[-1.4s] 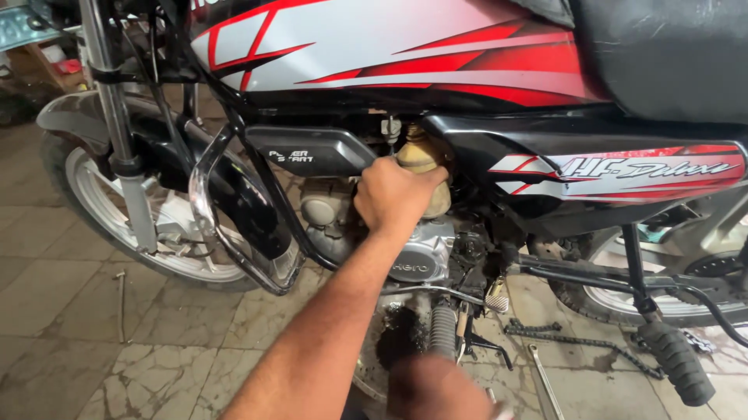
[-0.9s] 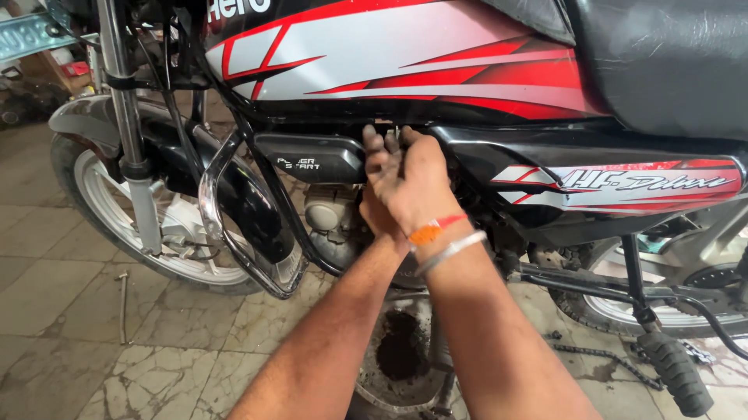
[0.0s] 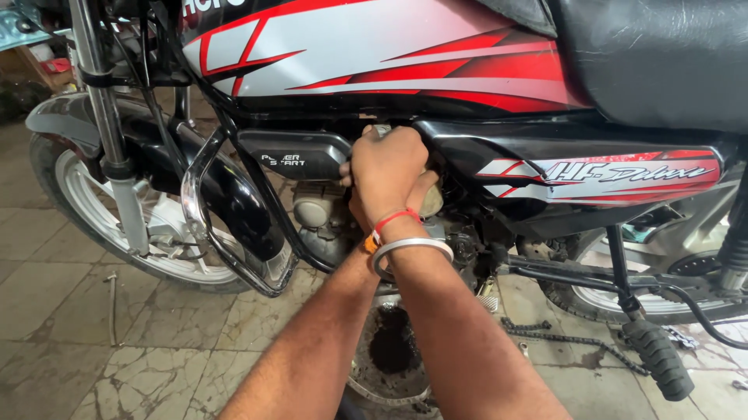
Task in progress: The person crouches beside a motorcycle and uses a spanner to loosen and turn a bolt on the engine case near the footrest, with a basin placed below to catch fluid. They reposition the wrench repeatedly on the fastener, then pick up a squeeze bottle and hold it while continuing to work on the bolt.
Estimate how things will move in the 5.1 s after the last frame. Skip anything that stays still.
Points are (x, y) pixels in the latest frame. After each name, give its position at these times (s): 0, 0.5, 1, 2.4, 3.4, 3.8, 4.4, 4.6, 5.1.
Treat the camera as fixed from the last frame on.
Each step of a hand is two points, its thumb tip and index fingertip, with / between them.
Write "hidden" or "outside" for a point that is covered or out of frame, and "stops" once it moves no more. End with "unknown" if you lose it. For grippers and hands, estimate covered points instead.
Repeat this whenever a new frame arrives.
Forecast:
yellowish plastic squeeze bottle: (428, 196) (415, 193) (435, 304) (429, 328) (427, 322) (404, 335) (420, 390) (415, 358) (409, 336)
pointed bottle nozzle cap: hidden hidden hidden (408, 289) (408, 271) (396, 281) (397, 318) (417, 288) (390, 282)
left hand: (434, 178)/(366, 159) (419, 193)/(403, 197) (464, 327)/(431, 294) (407, 327)/(435, 271) (420, 293)/(406, 249) (417, 304)/(397, 275) (397, 337)/(415, 314) (413, 316)/(420, 292) (396, 293)/(399, 287)
right hand: (365, 134)/(359, 154) (426, 214)/(441, 217) (412, 342)/(435, 281) (406, 361)/(436, 295) (401, 354)/(434, 294) (374, 367)/(418, 309) outside/(393, 357) (411, 406)/(399, 332) (387, 372)/(423, 307)

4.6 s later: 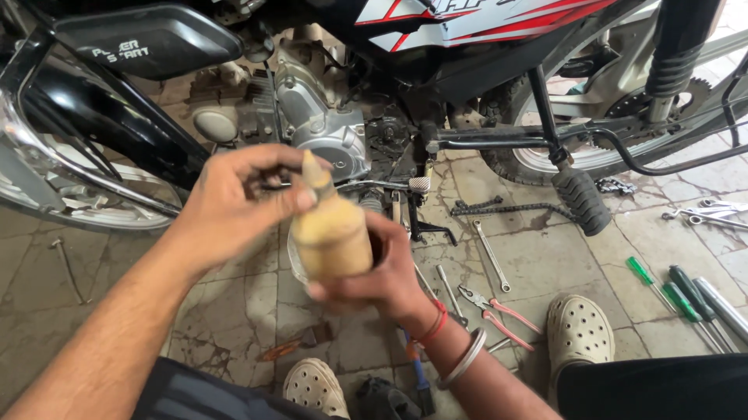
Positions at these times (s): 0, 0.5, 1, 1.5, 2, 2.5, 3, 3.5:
yellowish plastic squeeze bottle: (333, 247) (330, 230) (352, 195) (285, 171) (287, 171) (283, 169) (280, 164) (291, 167)
pointed bottle nozzle cap: (314, 174) (294, 179) (331, 137) (253, 111) (256, 114) (253, 111) (248, 103) (274, 96)
long dark tool with a tan tip: hidden hidden hidden (393, 243) (393, 243) (393, 243) (391, 240) (433, 229)
left hand: (315, 204)/(322, 179) (303, 189)/(308, 182) (383, 222)/(351, 170) (320, 181)/(281, 143) (319, 181)/(286, 143) (317, 180)/(279, 139) (316, 175)/(276, 135) (329, 174)/(290, 133)
right hand: (331, 292)/(316, 227) (313, 269)/(340, 197) (342, 234)/(367, 155) (418, 247)/(417, 255) (397, 254)/(395, 262) (405, 245)/(410, 253) (383, 277)/(387, 292) (459, 260)/(470, 269)

